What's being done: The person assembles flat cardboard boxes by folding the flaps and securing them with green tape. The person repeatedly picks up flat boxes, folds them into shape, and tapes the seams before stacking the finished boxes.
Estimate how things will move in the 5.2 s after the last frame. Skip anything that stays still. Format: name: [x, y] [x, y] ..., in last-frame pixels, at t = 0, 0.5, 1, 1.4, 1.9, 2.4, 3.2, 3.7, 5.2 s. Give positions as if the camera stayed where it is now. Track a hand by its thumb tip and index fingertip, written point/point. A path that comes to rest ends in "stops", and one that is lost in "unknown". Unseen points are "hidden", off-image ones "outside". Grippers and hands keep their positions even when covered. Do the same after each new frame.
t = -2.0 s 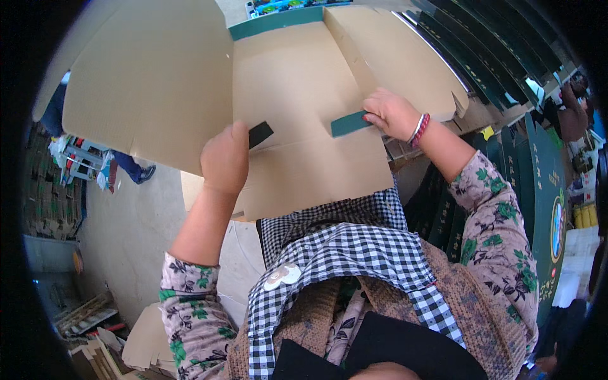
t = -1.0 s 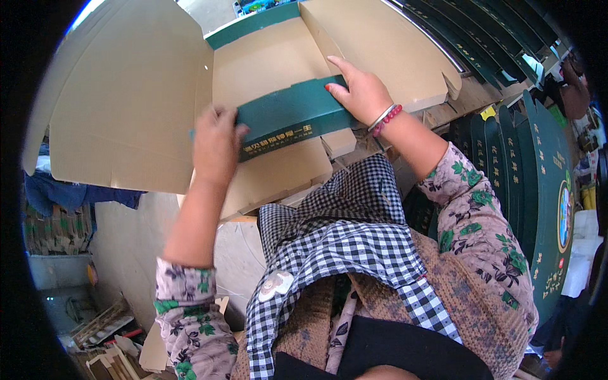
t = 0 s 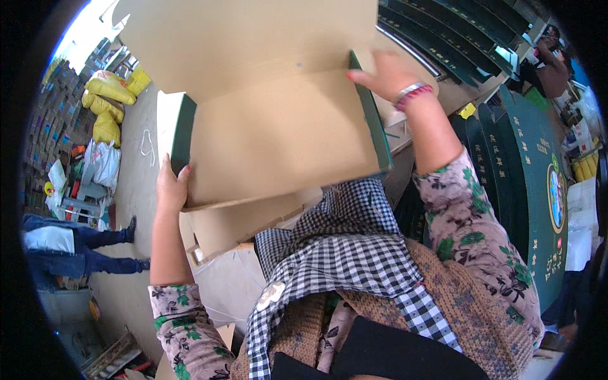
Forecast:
green printed cardboard box: [275, 123] [306, 131] [471, 92] [588, 225] [578, 233] stops
green printed cardboard box: [242, 223] [242, 223] [242, 223] [242, 223] [242, 223] [280, 100] [266, 119] [265, 136] [241, 123]
right hand: [342, 80]/[362, 66] [390, 144]/[394, 109] [560, 126]/[546, 101] unknown

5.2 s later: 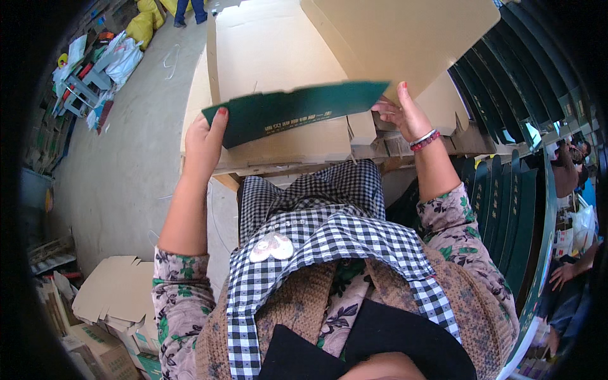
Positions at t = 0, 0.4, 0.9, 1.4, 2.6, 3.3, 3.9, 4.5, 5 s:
green printed cardboard box: [295, 66] [283, 57] [278, 64] [268, 54] [292, 64] [301, 47] [293, 64] [320, 83] [360, 85]
left hand: [229, 118]/[227, 110] [242, 103]/[242, 86] [235, 145]/[238, 137] [388, 172]/[422, 158] [252, 116]/[250, 98] [271, 68]/[262, 59] [253, 124]/[257, 118] [194, 95]/[193, 94] unknown
right hand: [403, 84]/[380, 86] [350, 133]/[360, 129] [338, 120]/[334, 116] [360, 29]/[367, 16] [351, 104]/[361, 102] [360, 75]/[367, 64] [345, 125]/[338, 120] [414, 99]/[432, 98] [455, 161]/[474, 117]

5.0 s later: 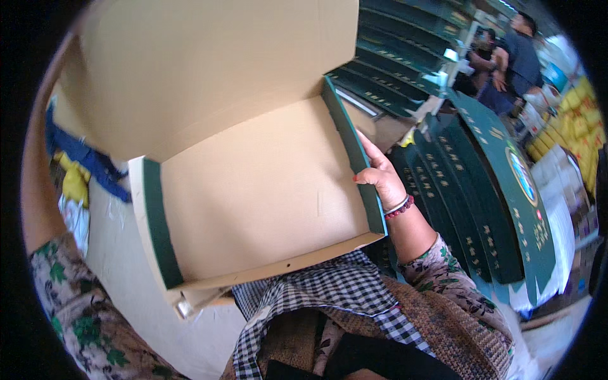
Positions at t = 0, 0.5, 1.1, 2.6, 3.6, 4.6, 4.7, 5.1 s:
green printed cardboard box: [257, 176] [393, 105] [504, 167] [454, 141] stops
green printed cardboard box: [190, 299] [190, 299] [190, 299] [243, 160] [230, 174] [215, 172] [206, 170] [209, 160]
right hand: [357, 177]/[351, 130] [500, 147]/[496, 136] [560, 247]/[560, 238] [372, 82]/[378, 75] [290, 135]/[286, 141] [299, 140]/[292, 146] [299, 137]/[295, 143] [287, 186]/[288, 173]

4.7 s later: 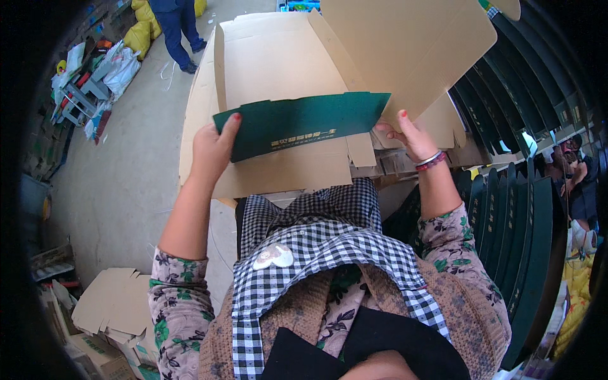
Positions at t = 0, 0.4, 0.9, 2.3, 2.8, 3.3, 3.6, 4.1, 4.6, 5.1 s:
green printed cardboard box: [290, 76] [293, 69] [287, 74] [278, 94] [308, 79] [315, 84] [325, 81] [308, 77] [300, 84] [312, 102]
left hand: [240, 122]/[234, 121] [256, 107]/[254, 93] [254, 149]/[254, 144] [177, 115]/[195, 92] [234, 95]/[237, 93] [257, 192]/[258, 141] [249, 150]/[242, 139] [264, 115]/[261, 104] [248, 153]/[252, 151] [190, 124]/[177, 113]
right hand: [400, 109]/[386, 111] [356, 146]/[364, 134] [342, 131]/[338, 130] [373, 113]/[356, 101] [364, 120]/[371, 118] [354, 128]/[363, 127] [355, 124]/[357, 124] [343, 109]/[355, 86] [346, 149]/[339, 149] [382, 92]/[397, 81]

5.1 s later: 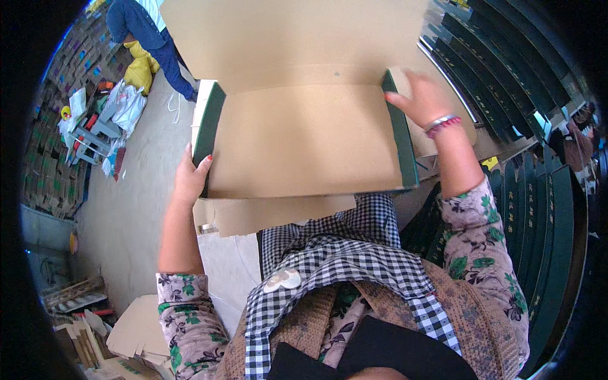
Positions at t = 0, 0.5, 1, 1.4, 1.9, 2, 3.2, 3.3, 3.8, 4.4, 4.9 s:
green printed cardboard box: [304, 123] [301, 157] [366, 139] [513, 216] [505, 280] [490, 262] [485, 223] [484, 224] [479, 198] stops
green printed cardboard box: [280, 212] [280, 212] [280, 212] [280, 212] [280, 212] [280, 212] [280, 212] [280, 212] [321, 114] [330, 127] [331, 129]
left hand: [203, 158]/[190, 149] [117, 91]/[127, 90] [193, 140]/[200, 128] [286, 100]/[293, 112] [447, 160]/[448, 159] [416, 150]/[418, 148] [337, 166]/[348, 156] [341, 170]/[352, 161] [357, 175]/[364, 169] [388, 193]/[393, 188] [389, 193]/[394, 188]
right hand: [378, 99]/[393, 84] [423, 146]/[412, 112] [439, 142]/[428, 130] [513, 249]/[509, 233] [496, 342]/[494, 337] [475, 343]/[472, 339] [454, 249]/[465, 229] [455, 247]/[466, 228] [438, 135]/[458, 135] [459, 150]/[474, 156] [459, 151]/[473, 155]

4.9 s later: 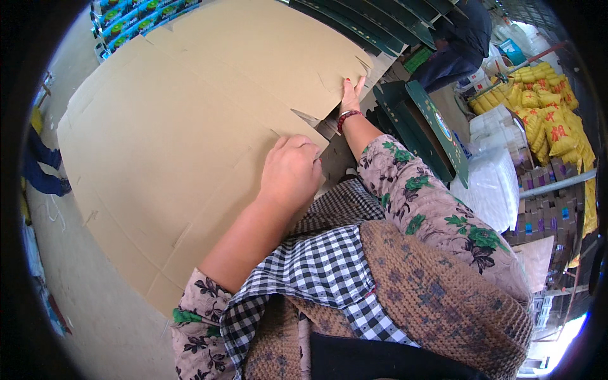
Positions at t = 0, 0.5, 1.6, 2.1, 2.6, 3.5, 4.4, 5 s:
green printed cardboard box: [204, 128] [185, 123] [156, 149] [164, 150] [180, 147] [179, 155] [177, 168] [160, 151]
left hand: [313, 161]/[315, 153] [289, 174]/[290, 159] [109, 296]/[110, 295] [111, 289]/[111, 288] [130, 240]/[125, 242] [181, 279]/[154, 253] [202, 296]/[185, 277] [153, 295]/[138, 285]
right hand: [346, 80]/[359, 78] [327, 83]/[344, 77] [363, 21]/[357, 12] [390, 22]/[374, 7] [276, 100]/[253, 100] [277, 101]/[252, 106] [285, 123]/[262, 123] [301, 125]/[269, 133]

